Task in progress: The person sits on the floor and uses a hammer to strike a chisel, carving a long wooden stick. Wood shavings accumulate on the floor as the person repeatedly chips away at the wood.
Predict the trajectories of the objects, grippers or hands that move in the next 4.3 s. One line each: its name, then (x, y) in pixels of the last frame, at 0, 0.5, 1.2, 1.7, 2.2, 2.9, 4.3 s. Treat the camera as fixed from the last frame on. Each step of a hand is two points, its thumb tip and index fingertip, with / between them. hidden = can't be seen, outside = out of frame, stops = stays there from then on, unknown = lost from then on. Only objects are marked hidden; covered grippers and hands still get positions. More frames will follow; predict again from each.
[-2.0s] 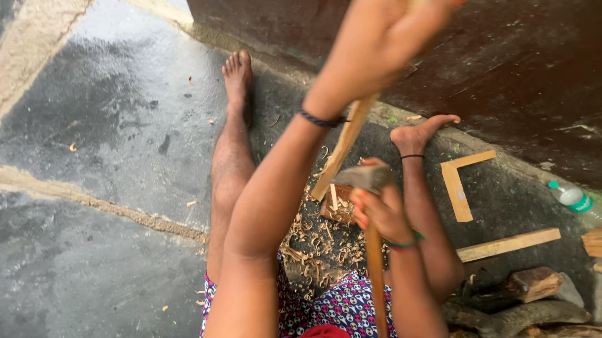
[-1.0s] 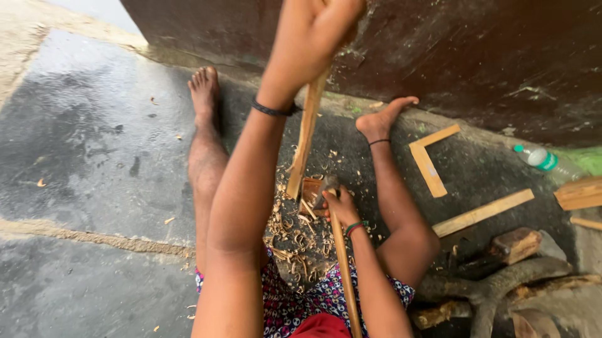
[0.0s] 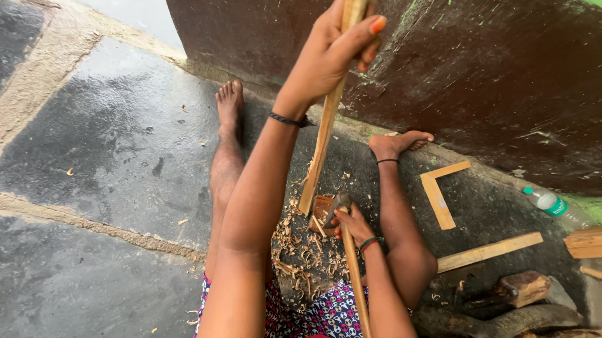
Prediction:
long wooden stick: (330, 108) (328, 118) (344, 93) (371, 96) (377, 101) (369, 156) (372, 181)
wooden-handled adze hammer: (347, 239) (349, 250) (363, 242) (354, 244) (371, 236) (443, 240) (444, 262)
left hand: (377, 23)/(370, 27) (362, 21)/(358, 43) outside/(385, 20) outside/(439, 6) (450, 12)/(466, 1) (488, 88)/(484, 71) (477, 132)/(462, 122)
right hand: (336, 212)/(339, 205) (338, 218)/(340, 211) (357, 214)/(358, 212) (342, 216)/(346, 214) (356, 201)/(357, 191) (454, 211)/(484, 147) (446, 237)/(463, 174)

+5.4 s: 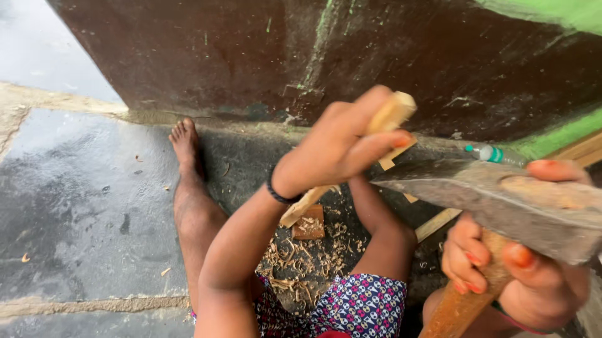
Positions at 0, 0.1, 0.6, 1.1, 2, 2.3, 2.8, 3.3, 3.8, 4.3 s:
long wooden stick: (320, 191) (323, 191) (318, 186) (325, 177) (325, 177) (326, 185) (320, 181) (320, 190) (321, 179) (311, 183)
wooden-handled adze hammer: (494, 249) (436, 239) (492, 247) (453, 250) (483, 235) (385, 223) (374, 228) (447, 245) (446, 237) (363, 220)
left hand: (402, 139)/(393, 122) (413, 142)/(400, 124) (389, 132)/(380, 116) (386, 118)/(374, 113) (389, 124)/(374, 120) (380, 115)/(377, 101) (387, 109)/(378, 98) (397, 132)/(386, 119) (381, 110)/(372, 102) (381, 90)/(372, 74)
right hand: (509, 258)/(522, 169) (433, 240)/(443, 165) (514, 258)/(519, 169) (465, 257)/(470, 177) (495, 251)/(514, 163) (374, 197)/(372, 158) (365, 206)/(368, 164) (468, 252)/(477, 173) (461, 238)/(466, 166) (350, 192)/(353, 157)

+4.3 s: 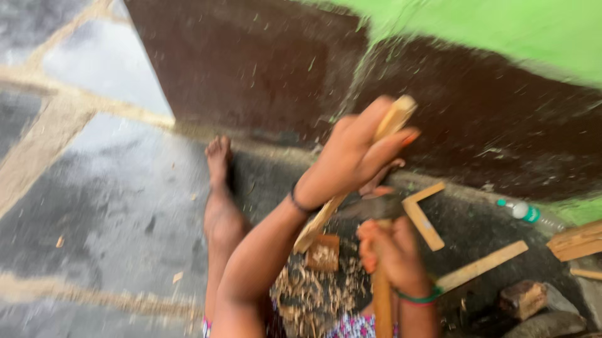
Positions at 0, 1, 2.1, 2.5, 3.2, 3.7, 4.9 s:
long wooden stick: (335, 202) (337, 189) (337, 182) (336, 199) (331, 199) (328, 176) (340, 171)
wooden-handled adze hammer: (381, 249) (461, 259) (393, 240) (370, 256) (359, 261) (406, 243) (426, 224)
left hand: (410, 124)/(402, 109) (403, 117)/(396, 103) (411, 118)/(407, 103) (418, 130)/(411, 112) (409, 133)/(402, 114) (393, 100)/(388, 81) (393, 100)/(386, 86)
right hand: (370, 219)/(377, 186) (464, 263)/(478, 198) (385, 221)/(392, 181) (360, 231)/(363, 199) (347, 231)/(350, 205) (405, 231)/(418, 188) (421, 213)/(437, 171)

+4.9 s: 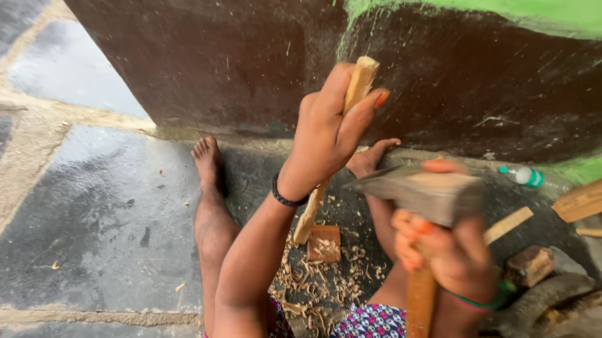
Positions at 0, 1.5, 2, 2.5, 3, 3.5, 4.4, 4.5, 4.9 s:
long wooden stick: (325, 183) (274, 118) (269, 164) (256, 171) (254, 175) (276, 178) (269, 176) (268, 177) (277, 177)
wooden-handled adze hammer: (425, 235) (340, 257) (342, 259) (344, 254) (357, 217) (353, 224) (374, 213) (358, 227) (380, 226)
left hand: (378, 97)/(368, 82) (265, 51)/(265, 61) (256, 82)/(261, 95) (242, 96)/(249, 105) (249, 105)/(258, 109) (283, 111)/(285, 114) (275, 112)/(278, 114) (279, 110)/(281, 113) (289, 114)/(290, 119)
right hand: (419, 223)/(434, 172) (325, 237)/(328, 232) (327, 237)/(333, 222) (323, 229)/(325, 228) (340, 183)/(324, 146) (327, 178)/(325, 171) (369, 177)/(354, 139) (344, 193)/(333, 156) (370, 192)/(363, 148)

